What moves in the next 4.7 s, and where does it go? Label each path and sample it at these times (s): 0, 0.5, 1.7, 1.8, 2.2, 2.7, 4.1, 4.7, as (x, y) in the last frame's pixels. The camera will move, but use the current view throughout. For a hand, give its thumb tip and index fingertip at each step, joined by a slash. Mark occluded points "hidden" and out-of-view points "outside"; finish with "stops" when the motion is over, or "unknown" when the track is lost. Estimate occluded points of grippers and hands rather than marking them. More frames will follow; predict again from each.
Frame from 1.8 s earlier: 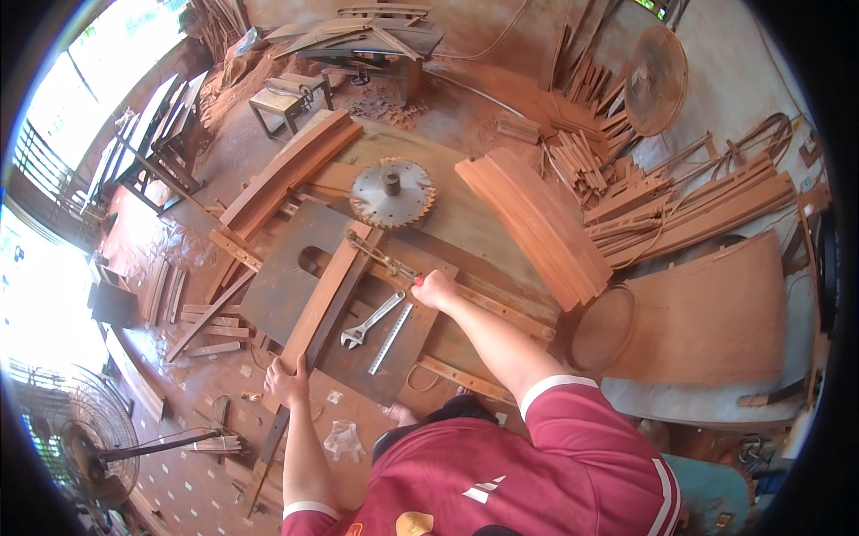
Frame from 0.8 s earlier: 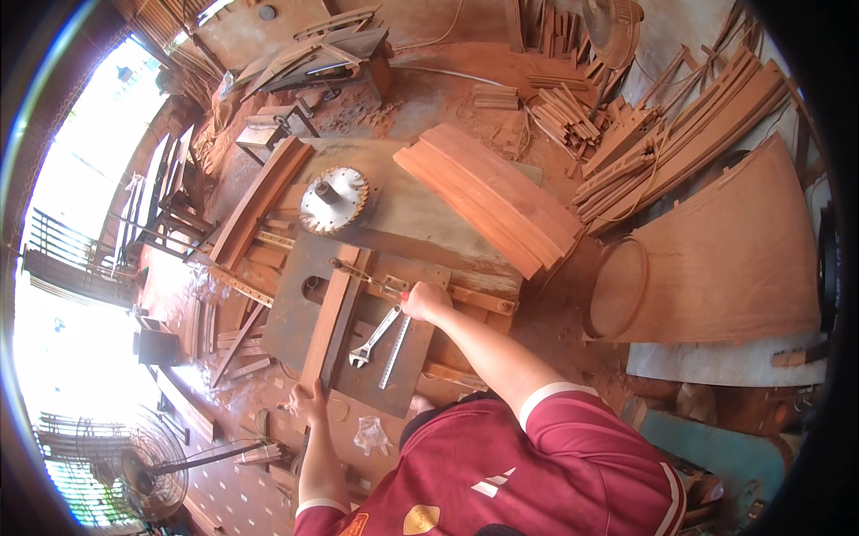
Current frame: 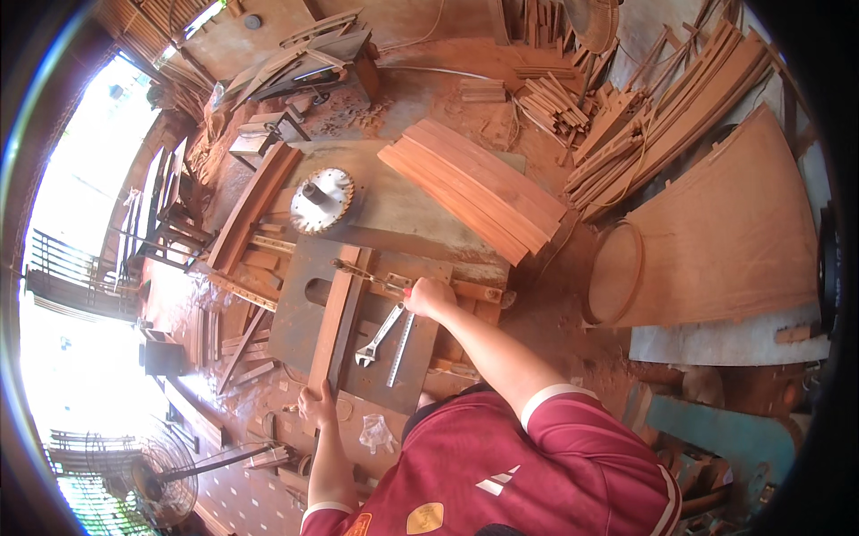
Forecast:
metal toggle clamp with red handle: (381, 281) (380, 281) (381, 280) (381, 280) (384, 277) (391, 273) (394, 273) (398, 273)
left hand: (325, 381)/(307, 388) (325, 381)/(306, 388) (325, 380)/(306, 388) (325, 380)/(306, 387) (320, 381)/(311, 388) (329, 395)/(319, 398) (315, 379)/(323, 397) (337, 382)/(312, 388)
right hand: (407, 297)/(419, 301) (407, 296)/(419, 301) (408, 297)/(421, 300) (408, 296)/(421, 300) (411, 294)/(424, 295) (419, 291)/(433, 288) (426, 289)/(444, 289) (429, 289)/(447, 287)

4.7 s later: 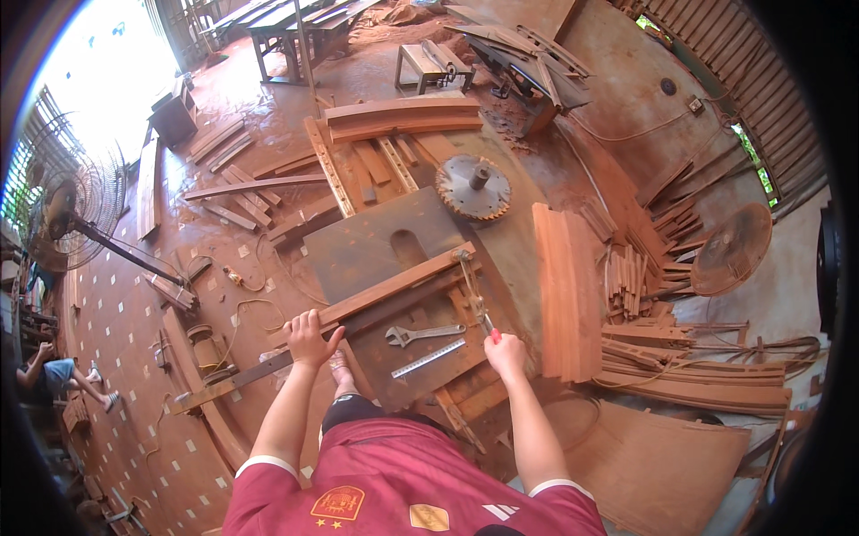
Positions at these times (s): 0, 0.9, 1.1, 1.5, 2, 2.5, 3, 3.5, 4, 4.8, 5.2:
long reddish wooden plank: (385, 289) (365, 258) (360, 252) (353, 242) (347, 230) (346, 219) (346, 219) (351, 230) (358, 251) (375, 297) (381, 307)
metal toggle clamp with red handle: (476, 301) (462, 264) (458, 258) (452, 248) (446, 237) (440, 228) (438, 225) (443, 236) (453, 256) (486, 290) (487, 301)
dark metal sliding saw table: (401, 288) (383, 257) (379, 251) (372, 241) (366, 229) (363, 220) (364, 219) (370, 230) (378, 252) (397, 291) (405, 302)
left hand: (342, 328)/(315, 311) (322, 284)/(303, 280) (318, 278)/(301, 274) (314, 267)/(296, 263) (309, 255)/(292, 251) (305, 245)/(289, 242) (306, 245)/(290, 242) (310, 257)/(293, 256) (318, 278)/(301, 278) (344, 318)/(325, 317) (345, 329)/(326, 328)
right hand: (488, 336)/(496, 345) (473, 299)/(481, 308) (470, 293)/(478, 301) (465, 282)/(472, 291) (457, 270)/(466, 278) (451, 258)/(461, 269) (450, 254)/(459, 268) (457, 269)/(464, 279) (466, 290)/(473, 298) (496, 327)/(504, 334) (498, 338)/(507, 346)

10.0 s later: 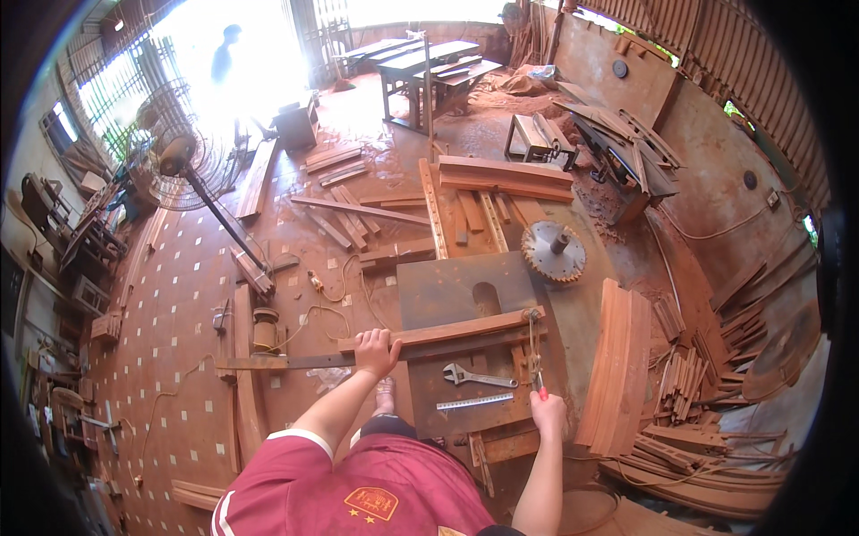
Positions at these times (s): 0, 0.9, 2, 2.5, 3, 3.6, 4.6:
right hand: (534, 390)/(539, 405) (533, 387)/(538, 403) (533, 387)/(538, 402) (533, 388)/(538, 402) (532, 388)/(538, 402) (533, 388)/(538, 402) (530, 319)/(546, 318)

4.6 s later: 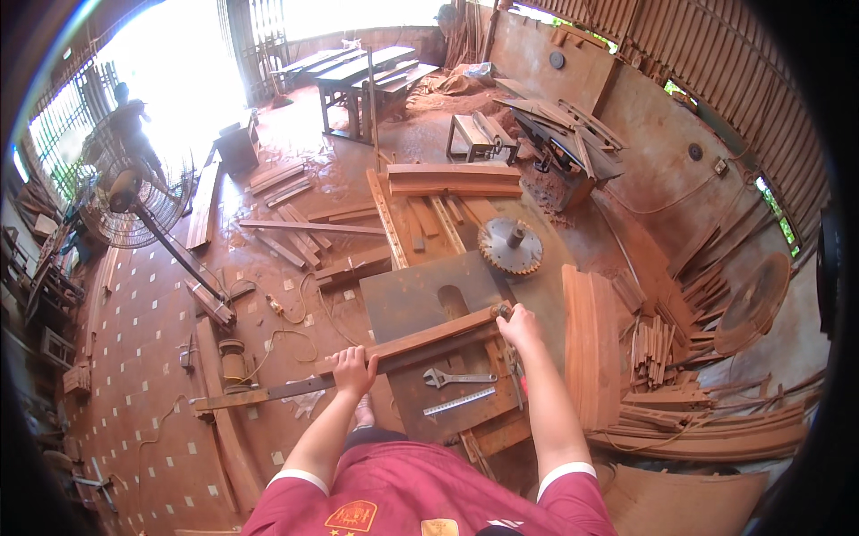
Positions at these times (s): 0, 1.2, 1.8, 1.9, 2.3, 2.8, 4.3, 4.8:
right hand: (499, 318)/(514, 314) (507, 374)/(523, 383) (512, 388)/(522, 401) (514, 390)/(522, 401) (516, 387)/(524, 399) (516, 391)/(530, 401) (504, 315)/(508, 313) (506, 314)/(509, 314)

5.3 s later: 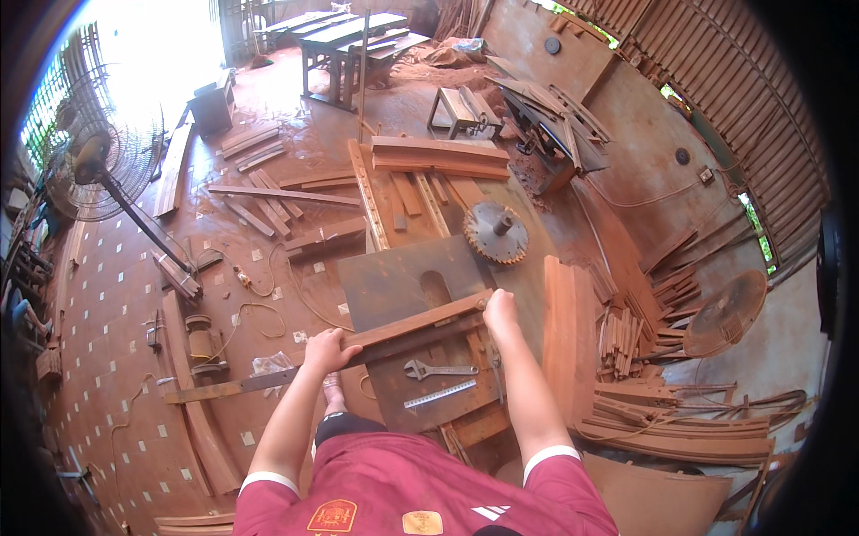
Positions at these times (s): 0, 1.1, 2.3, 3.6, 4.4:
left hand: (360, 348)/(339, 344) (358, 340)/(337, 321) (343, 348)/(338, 327) (358, 367)/(346, 330) (363, 367)/(349, 330)
right hand: (491, 302)/(492, 301) (487, 312)/(494, 314) (492, 386)/(504, 393) (502, 358)/(514, 364) (493, 329)/(491, 343)

